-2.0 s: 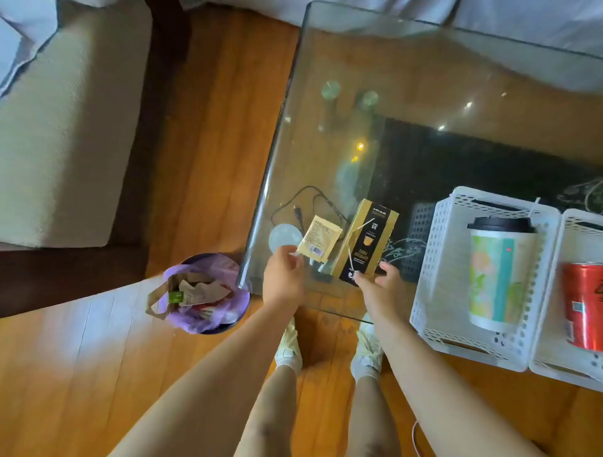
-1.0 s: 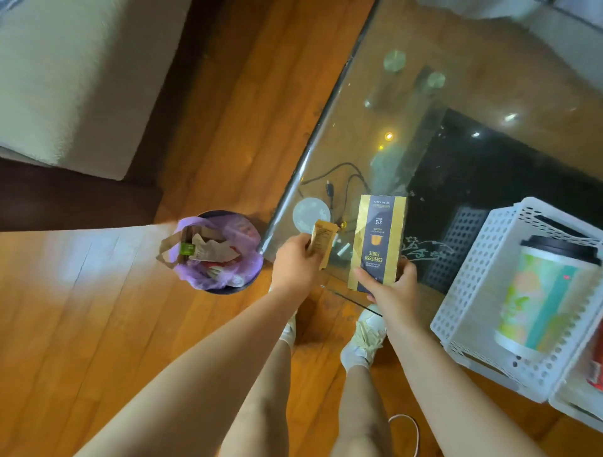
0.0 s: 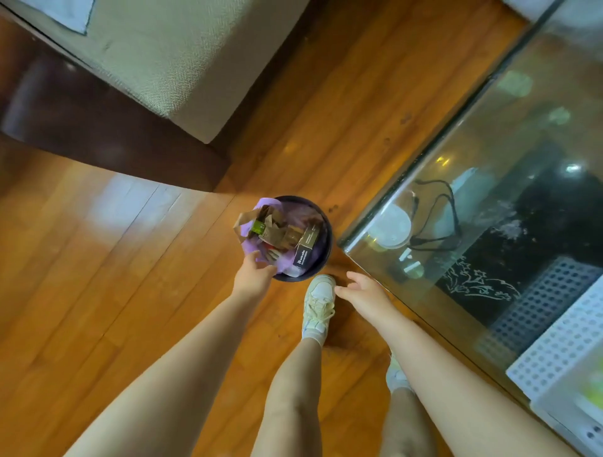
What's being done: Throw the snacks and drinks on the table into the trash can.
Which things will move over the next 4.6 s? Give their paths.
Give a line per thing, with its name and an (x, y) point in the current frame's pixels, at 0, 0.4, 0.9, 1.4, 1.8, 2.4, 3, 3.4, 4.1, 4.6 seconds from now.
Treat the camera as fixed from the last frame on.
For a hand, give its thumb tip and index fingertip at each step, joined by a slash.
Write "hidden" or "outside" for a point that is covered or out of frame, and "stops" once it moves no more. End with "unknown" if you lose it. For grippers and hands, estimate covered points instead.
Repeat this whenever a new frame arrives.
paper cup with black lid: outside outside outside outside outside outside (247, 248) (256, 235) (278, 249) (278, 249)
red soda can: outside outside outside outside outside outside (341, 242) (290, 216) (283, 231) (247, 293)
left hand: (274, 267)/(260, 252) (359, 303)/(373, 294) outside outside outside outside/(599, 301) (264, 267)/(205, 212) (275, 246)/(232, 222) (264, 292)/(230, 271) (182, 456)/(188, 424)
right hand: (333, 286)/(343, 269) (462, 335)/(459, 318) outside outside outside outside (334, 253)/(363, 208) (302, 231)/(296, 198) (292, 245)/(290, 226) (340, 374)/(333, 365)

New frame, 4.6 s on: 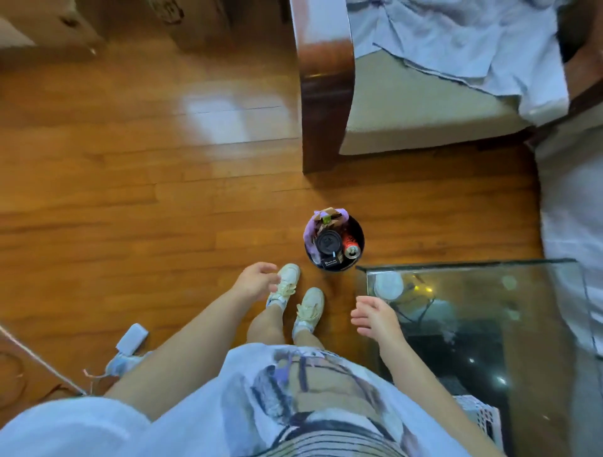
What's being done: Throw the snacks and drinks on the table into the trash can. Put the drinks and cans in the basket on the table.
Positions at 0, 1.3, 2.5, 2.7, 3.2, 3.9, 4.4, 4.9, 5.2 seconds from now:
left hand: (278, 276)/(276, 269) outside outside outside outside outside outside outside outside
right hand: (359, 304)/(356, 300) (93, 188)/(96, 192) outside outside outside outside outside outside outside

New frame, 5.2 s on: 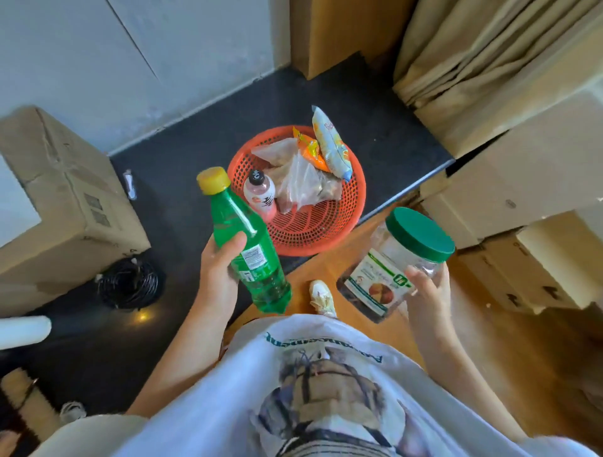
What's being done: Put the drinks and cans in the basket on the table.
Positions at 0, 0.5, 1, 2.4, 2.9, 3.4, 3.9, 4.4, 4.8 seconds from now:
green bottle with yellow cap: (247, 243) (351, 402) outside hidden hidden hidden hidden outside outside
clear jar with green lid: (394, 266) outside outside hidden hidden hidden hidden outside outside
left hand: (253, 240)/(253, 222) (378, 428)/(374, 367) outside unknown
right hand: (401, 274)/(407, 244) outside outside unknown

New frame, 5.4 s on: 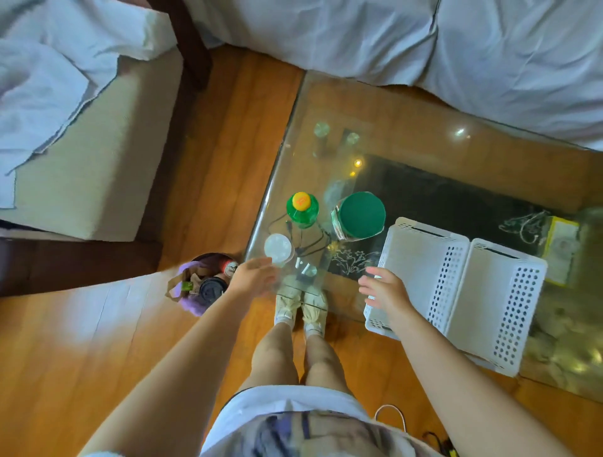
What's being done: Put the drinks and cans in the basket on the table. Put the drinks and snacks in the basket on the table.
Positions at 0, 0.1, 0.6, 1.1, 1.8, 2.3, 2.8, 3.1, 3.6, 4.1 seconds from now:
left hand: (274, 269)/(273, 262) (262, 286)/(263, 279) outside outside outside outside outside outside outside outside
right hand: (362, 280)/(363, 271) (365, 292)/(363, 284) (269, 363)/(266, 372) outside outside outside outside outside outside outside

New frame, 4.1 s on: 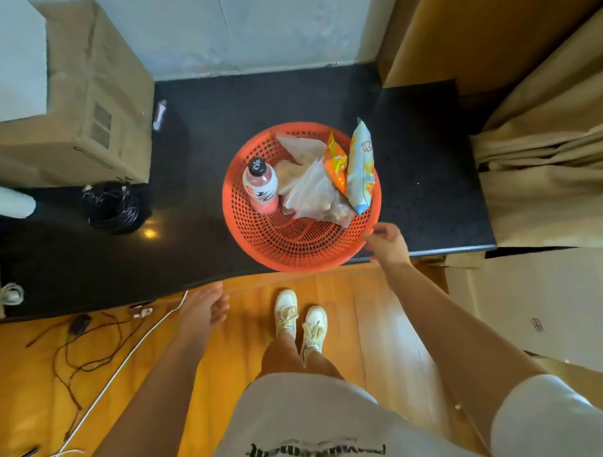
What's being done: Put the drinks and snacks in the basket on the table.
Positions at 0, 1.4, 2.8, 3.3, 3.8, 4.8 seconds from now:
pink and white bottle with black cap: (261, 186) (249, 199) outside outside hidden hidden
light blue snack pack: (361, 167) (377, 246) outside outside outside hidden
left hand: (220, 289)/(222, 285) (260, 203)/(248, 170) unknown
right hand: (362, 234)/(369, 227) (351, 237)/(369, 228) outside outside outside unknown

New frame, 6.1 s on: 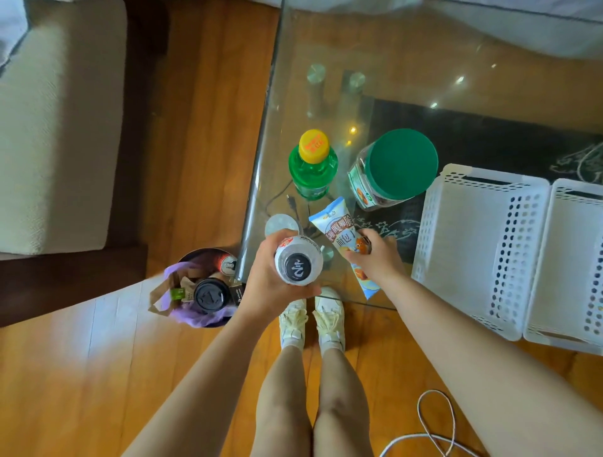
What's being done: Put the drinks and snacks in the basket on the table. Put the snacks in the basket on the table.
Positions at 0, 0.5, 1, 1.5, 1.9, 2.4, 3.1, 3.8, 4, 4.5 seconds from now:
light blue snack pack: (346, 245) (351, 247) (354, 285) hidden hidden hidden hidden hidden hidden hidden
left hand: (322, 293)/(298, 235) (311, 310)/(273, 244) (205, 448)/(205, 424) outside outside outside outside outside outside outside
right hand: (343, 248)/(357, 232) (364, 260)/(370, 233) (382, 367)/(373, 349) outside outside outside outside outside outside outside

